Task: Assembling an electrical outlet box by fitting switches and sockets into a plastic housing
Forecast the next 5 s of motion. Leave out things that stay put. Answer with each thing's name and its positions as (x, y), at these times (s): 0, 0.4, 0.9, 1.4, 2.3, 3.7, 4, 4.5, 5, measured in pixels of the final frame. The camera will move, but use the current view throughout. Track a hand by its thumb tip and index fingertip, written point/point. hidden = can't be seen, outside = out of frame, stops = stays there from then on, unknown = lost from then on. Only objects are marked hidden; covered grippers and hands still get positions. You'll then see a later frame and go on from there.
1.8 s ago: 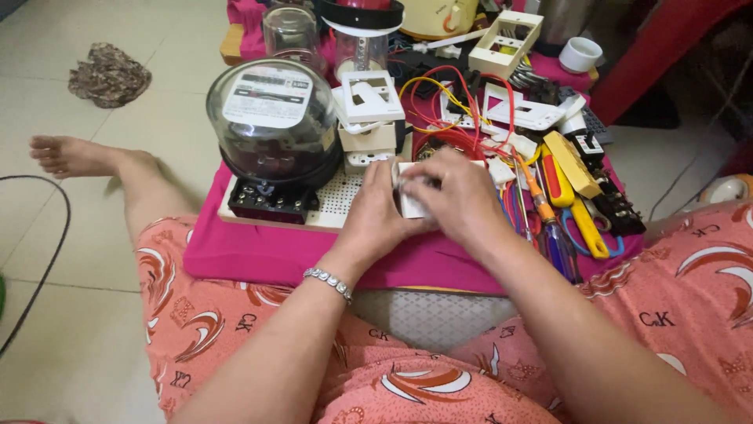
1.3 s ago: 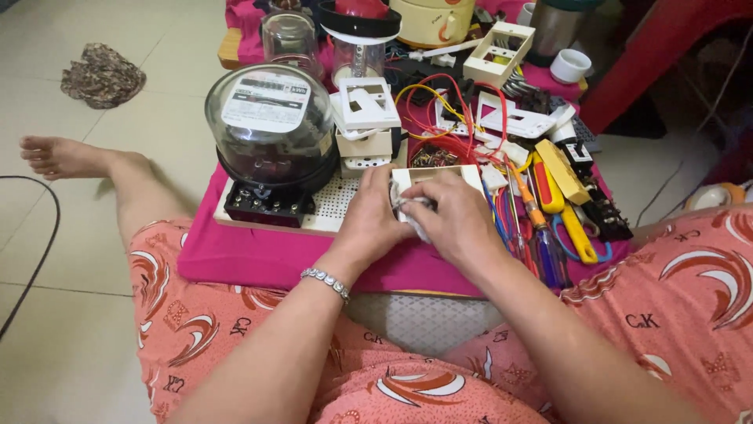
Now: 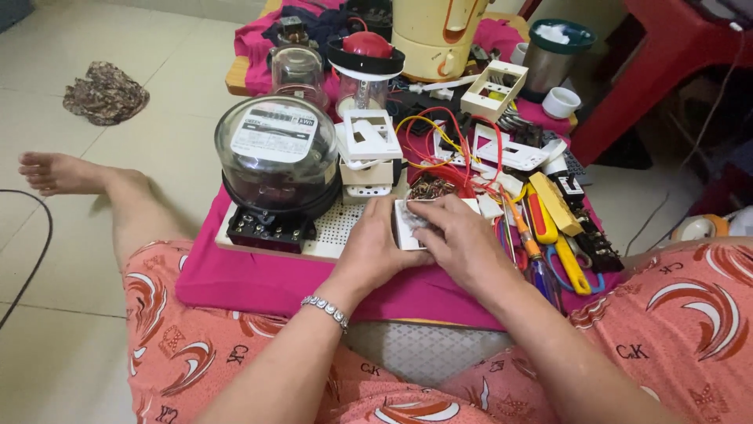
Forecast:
cream plastic outlet box: (433, 223) (433, 225) (421, 225) (439, 224) (447, 237) (447, 235) (438, 237) (432, 235) (444, 234)
crumpled white wiping cloth: (414, 219) (410, 219) (407, 206) (489, 220) (479, 201) (484, 212) (423, 223) (420, 222) (464, 204)
left hand: (437, 262)/(403, 203) (432, 260)/(401, 205) (435, 267)/(402, 205) (432, 262)/(407, 189) (428, 273)/(417, 203) (424, 251)/(423, 209) stops
right hand: (418, 236)/(408, 208) (412, 232)/(410, 220) (407, 212)/(407, 208) (487, 242)/(487, 228) (478, 213)/(480, 203) (480, 220)/(484, 212) (431, 220)/(431, 208) (418, 231)/(421, 216) (460, 212)/(463, 201)

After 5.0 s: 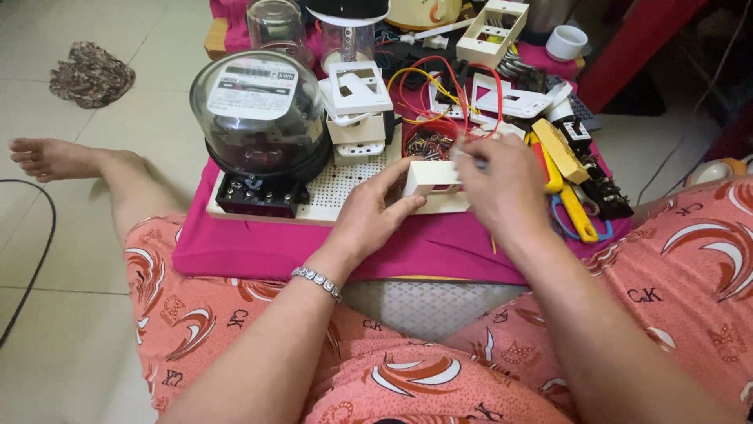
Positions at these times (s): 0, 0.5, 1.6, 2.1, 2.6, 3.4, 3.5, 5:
crumpled white wiping cloth: (464, 154) (496, 150) (490, 154) (439, 154) (427, 180) (483, 183) (499, 163) (489, 159)
left hand: (418, 203)/(414, 163) (418, 195)/(412, 158) (433, 220)/(416, 144) (437, 220)/(413, 145) (434, 224)/(408, 140) (430, 219)/(407, 147) (431, 216)/(406, 147) (419, 201)/(415, 177)
right hand: (459, 162)/(463, 152) (502, 155)/(508, 146) (475, 164)/(488, 146) (429, 168)/(435, 138) (422, 192)/(424, 174) (478, 192)/(480, 176) (503, 179)/(509, 160) (480, 169)/(490, 156)

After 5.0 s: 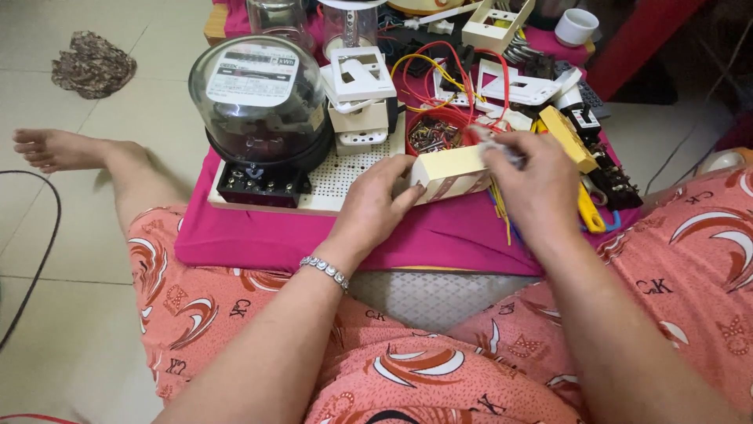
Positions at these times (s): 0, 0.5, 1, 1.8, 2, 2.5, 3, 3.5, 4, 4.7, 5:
crumpled white wiping cloth: (494, 148) (452, 159) (454, 150) (444, 178) (441, 207) (476, 173) (481, 160) (474, 194) (438, 186) (484, 175) (477, 179)
left hand: (421, 191)/(418, 167) (421, 191)/(420, 171) (418, 177)/(412, 140) (413, 178)/(413, 146) (412, 178)/(417, 146) (411, 175)/(415, 145) (414, 177)/(418, 147) (442, 194)/(416, 136) (431, 214)/(419, 140) stops
right hand: (484, 158)/(495, 145) (448, 169)/(450, 148) (448, 160)/(451, 135) (442, 189)/(443, 171) (445, 217)/(442, 200) (477, 186)/(479, 169) (481, 171)/(485, 154) (476, 201)/(480, 188) (438, 189)/(437, 171) (479, 187)/(483, 171) (469, 193)/(479, 175)

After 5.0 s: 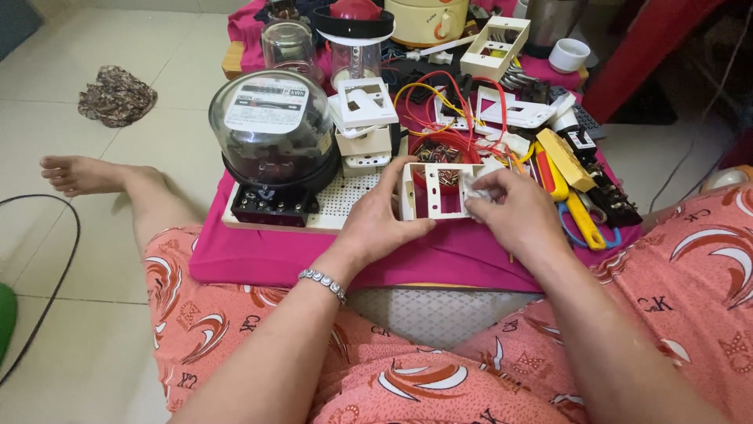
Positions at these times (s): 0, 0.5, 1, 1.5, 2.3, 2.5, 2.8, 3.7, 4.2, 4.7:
cream plastic outlet box: (445, 191) (445, 195) (445, 193) (444, 193) (447, 192) (449, 193) (452, 193) stops
crumpled white wiping cloth: (474, 197) (483, 199) (476, 183) (469, 178) (459, 196) (456, 201) (453, 206) (429, 212) (429, 221) (427, 211)
left hand: (433, 228)/(414, 159) (428, 233)/(419, 160) (431, 230)/(418, 160) (433, 230)/(418, 161) (431, 232)/(421, 161) (433, 234)/(424, 162) (432, 234)/(428, 164) (433, 241)/(429, 168) stops
right hand: (467, 211)/(476, 193) (477, 200)/(492, 191) (463, 203)/(471, 171) (460, 194)/(460, 171) (459, 210)/(441, 203) (457, 210)/(443, 208) (454, 212)/(445, 199) (428, 200)/(432, 205) (430, 217)/(445, 226) (426, 196)/(438, 203)

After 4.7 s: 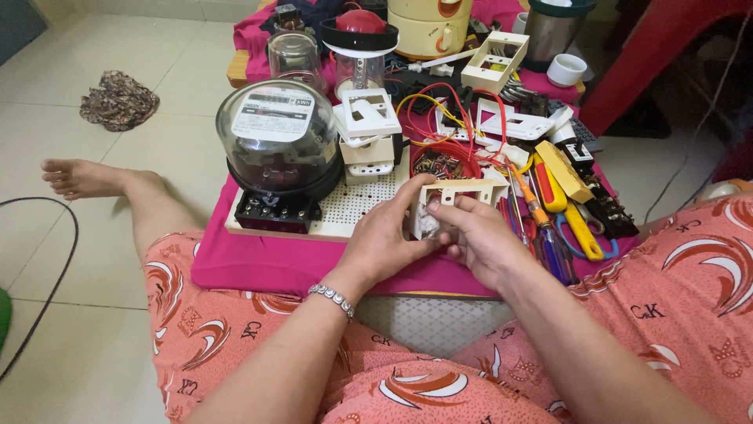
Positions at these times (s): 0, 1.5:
right hand: (428, 204)/(440, 211) (426, 224)/(432, 224)

